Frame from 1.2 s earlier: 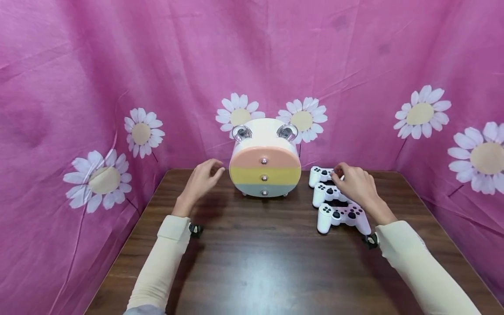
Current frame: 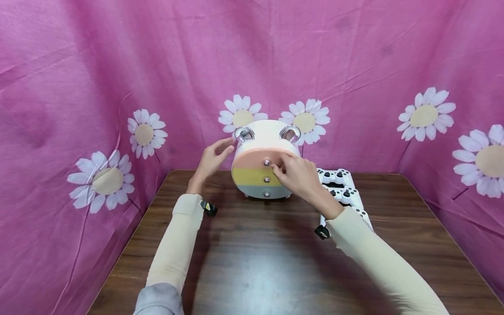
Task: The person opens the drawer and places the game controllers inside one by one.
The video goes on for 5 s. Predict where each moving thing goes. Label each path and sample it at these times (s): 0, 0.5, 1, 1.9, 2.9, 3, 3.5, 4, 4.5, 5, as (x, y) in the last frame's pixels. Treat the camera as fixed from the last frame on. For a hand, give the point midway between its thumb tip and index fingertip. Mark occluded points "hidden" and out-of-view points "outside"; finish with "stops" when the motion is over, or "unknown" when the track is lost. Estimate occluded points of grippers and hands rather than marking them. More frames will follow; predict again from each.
peach drawer: (266, 161) (267, 161) (267, 161) (266, 162) (266, 176) (266, 178) (266, 187) (266, 195) stops
right hand: (282, 167) (275, 167) (273, 165) (274, 169) (275, 185) (275, 187) (276, 196) (275, 206) stops

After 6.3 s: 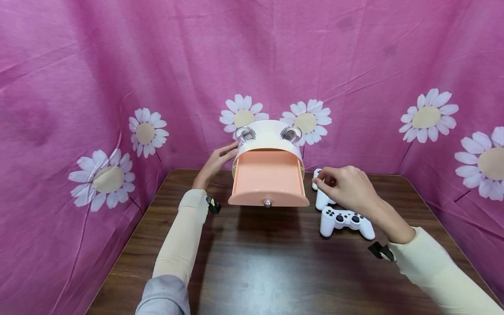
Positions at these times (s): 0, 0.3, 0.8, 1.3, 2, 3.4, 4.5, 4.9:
white game controller: (347, 220) (347, 220) (347, 220) (347, 220) (347, 219) (348, 222) (352, 204) (351, 191)
right hand: (323, 183) (336, 184) (342, 199) (343, 212) (343, 222) (352, 229) (356, 213) (353, 198)

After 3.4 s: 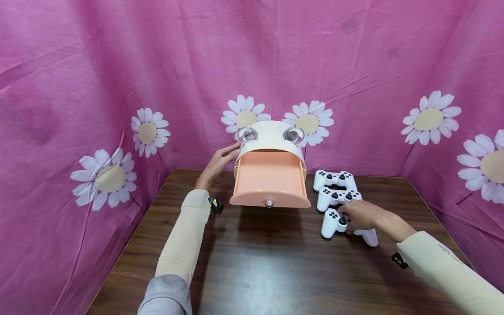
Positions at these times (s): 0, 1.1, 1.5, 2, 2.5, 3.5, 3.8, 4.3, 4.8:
white game controller: (350, 223) (355, 206) (354, 192) (347, 177) (336, 168) (306, 159) (298, 159) (286, 160) (276, 165)
right hand: (354, 231) (358, 215) (355, 199) (349, 185) (343, 175) (315, 162) (305, 162) (292, 162) (281, 168)

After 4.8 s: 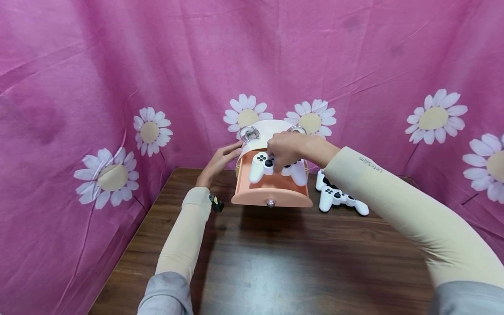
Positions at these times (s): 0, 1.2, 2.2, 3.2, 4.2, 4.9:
right hand: (283, 168) (278, 168) (286, 161) (280, 207) (277, 209) (278, 200)

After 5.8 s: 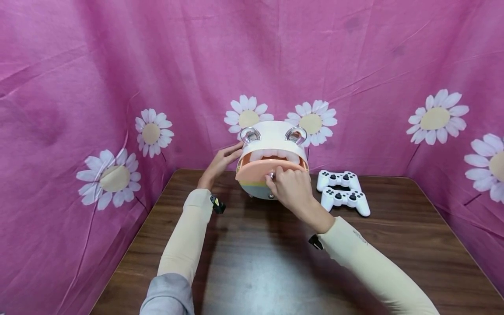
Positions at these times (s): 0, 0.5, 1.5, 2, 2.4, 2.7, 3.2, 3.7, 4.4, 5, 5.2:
peach drawer: (272, 171) (272, 164) stops
yellow drawer: (261, 185) (261, 185) (261, 185) (261, 185) (261, 185) (261, 185) (271, 179) (271, 180) (271, 181) (272, 194) (271, 199)
right hand: (279, 179) (279, 171) (278, 167) (279, 171) (279, 180) (276, 183) (276, 184) (278, 184) (279, 188) (279, 202) (279, 207)

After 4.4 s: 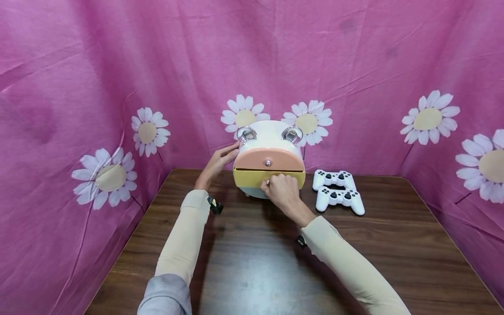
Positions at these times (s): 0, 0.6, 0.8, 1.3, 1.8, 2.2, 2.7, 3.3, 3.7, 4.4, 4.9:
yellow drawer: (268, 180) (268, 192) (267, 197) (268, 205) (267, 209) stops
right hand: (276, 187) (276, 200) (275, 206) (274, 214) (272, 219) (273, 219) (277, 216) (310, 194) (326, 185) (337, 187) (342, 195)

